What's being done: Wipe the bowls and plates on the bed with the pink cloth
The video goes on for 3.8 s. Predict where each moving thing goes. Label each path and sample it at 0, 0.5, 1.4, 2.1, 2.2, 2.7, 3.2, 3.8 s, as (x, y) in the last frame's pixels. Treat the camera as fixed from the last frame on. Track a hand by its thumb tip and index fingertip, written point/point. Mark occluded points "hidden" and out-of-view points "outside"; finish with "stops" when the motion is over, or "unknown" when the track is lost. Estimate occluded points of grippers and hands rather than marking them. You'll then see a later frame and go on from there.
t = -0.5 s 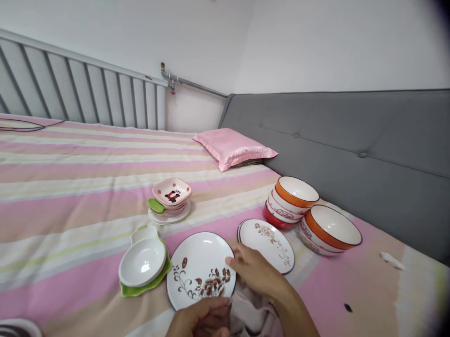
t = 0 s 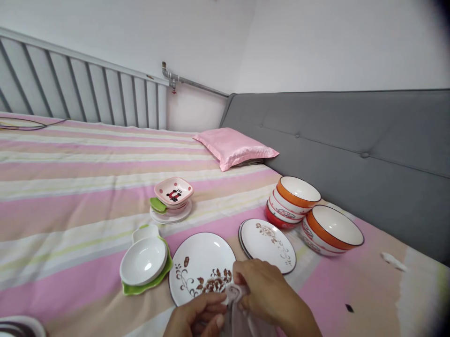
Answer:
pink cloth: (240, 311) (201, 264) (188, 258) (215, 268) (211, 278) (198, 280) (184, 282) (205, 271)
right hand: (247, 304)/(239, 289) (231, 252)/(227, 248) (190, 273)/(184, 251) (212, 291)/(219, 267) (209, 301)/(214, 281) (179, 319)/(178, 262) (186, 322)/(178, 279) (221, 281)/(207, 278)

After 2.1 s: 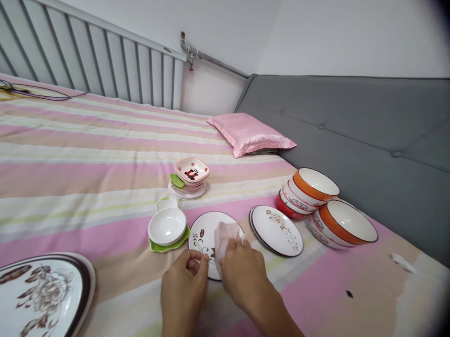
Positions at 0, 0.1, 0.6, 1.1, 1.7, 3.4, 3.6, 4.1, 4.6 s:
pink cloth: (226, 240) (223, 247) (213, 247) (201, 246) (219, 240) (205, 232) stops
left hand: (206, 255)/(204, 263) (206, 254)/(204, 263) (203, 250)/(198, 259) (203, 250)/(199, 258) (202, 248)/(196, 256) (183, 247)/(175, 250) (171, 253)/(170, 247) (168, 248)/(170, 239) (165, 248)/(162, 247)
right hand: (224, 257)/(230, 240) (222, 264)/(226, 250) (195, 274)/(194, 231) (204, 276)/(196, 243) (233, 250)/(221, 246) (199, 253)/(195, 228) stops

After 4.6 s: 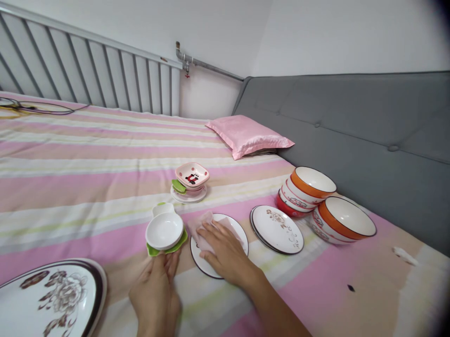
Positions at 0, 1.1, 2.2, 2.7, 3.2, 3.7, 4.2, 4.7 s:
pink cloth: (205, 232) (199, 242) (243, 242) (242, 234) (255, 216) (244, 216) (219, 232) (206, 236)
small white plate with brown flowers: (219, 246) (219, 246) (225, 245) (219, 244) (206, 231) (217, 252) stops
small white bowl with tab handle: (165, 230) (139, 234) stops
green leaf-shaped dish: (167, 244) (144, 251) stops
left hand: (170, 250)/(168, 249) (184, 252)/(183, 245) (206, 246)/(208, 246) (217, 250)/(214, 246) (196, 261)/(200, 233) (224, 289)/(235, 257) (196, 247)/(190, 238) (179, 248)/(182, 241)
right hand: (202, 254)/(197, 231) (198, 263)/(190, 240) (244, 242)/(239, 231) (246, 235)/(239, 227) (256, 218)/(253, 208) (246, 217)/(241, 208) (216, 234)/(216, 218) (197, 253)/(195, 232)

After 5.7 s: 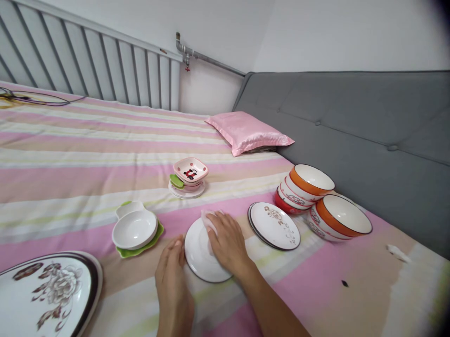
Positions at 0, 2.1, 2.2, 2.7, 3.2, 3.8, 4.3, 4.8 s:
pink cloth: (210, 227) (226, 243) (226, 243) (250, 229) (230, 232) (236, 232) (238, 234) (231, 235)
small white plate with brown flowers: (212, 248) (194, 243) (194, 243) (228, 245) (223, 249) (212, 235) (224, 247) (223, 249)
left hand: (180, 242)/(182, 238) (176, 235)/(179, 228) (179, 235)/(181, 228) (228, 258)/(223, 239) (222, 254)/(222, 243) (207, 238)/(199, 234) (220, 253)/(213, 237) (219, 253)/(218, 252)
right hand: (212, 228)/(207, 215) (226, 211)/(210, 220) (227, 211)/(212, 219) (251, 211)/(256, 231) (231, 221)/(232, 228) (242, 206)/(232, 217) (241, 222)/(245, 236) (234, 227)/(234, 232)

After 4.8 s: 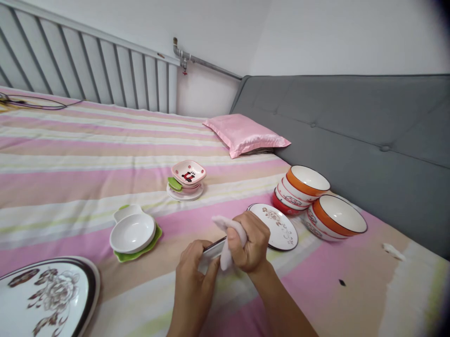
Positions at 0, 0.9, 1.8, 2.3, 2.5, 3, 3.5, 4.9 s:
pink cloth: (229, 237) hidden (224, 232) (225, 236) (224, 238) (228, 240) (237, 230) (232, 234)
small white plate with brown flowers: (221, 251) (213, 238) (214, 246) (219, 250) (218, 250) (218, 249) (216, 244) (220, 241)
left hand: (217, 255)/(217, 254) (207, 243)/(201, 240) (213, 252)/(210, 242) (218, 254)/(216, 250) (217, 253)/(215, 250) (218, 253)/(217, 250) (214, 248)/(209, 242) (215, 250)/(209, 232)

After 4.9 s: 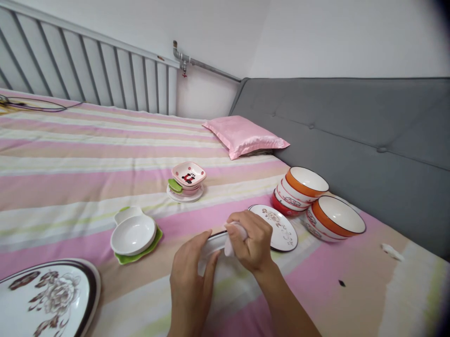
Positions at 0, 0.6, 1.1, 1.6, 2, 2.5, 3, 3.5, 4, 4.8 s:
pink cloth: (233, 236) (236, 234) (238, 237) (237, 235) (238, 228) (242, 230) (233, 233) (223, 225) (232, 214) (216, 226)
small white plate with brown flowers: (221, 242) (211, 237) (211, 232) (222, 242) (223, 241) (217, 235) (209, 234) (203, 238) (212, 244) (211, 245)
left hand: (215, 251)/(210, 234) (200, 244)/(188, 230) (199, 243)/(187, 231) (216, 252)/(195, 230) (213, 249)/(204, 234) (205, 247)/(193, 237) (202, 244)/(189, 240) (195, 246)/(184, 238) (198, 253)/(196, 245) (202, 253)/(197, 243)
right hand: (230, 225)/(228, 226) (245, 210)/(233, 216) (249, 207)/(242, 224) (235, 215)/(234, 222) (244, 213)/(236, 218) (252, 207)/(239, 211) (237, 210)/(228, 216) (215, 225)/(225, 208) (236, 216)/(233, 203) (211, 243)/(210, 223)

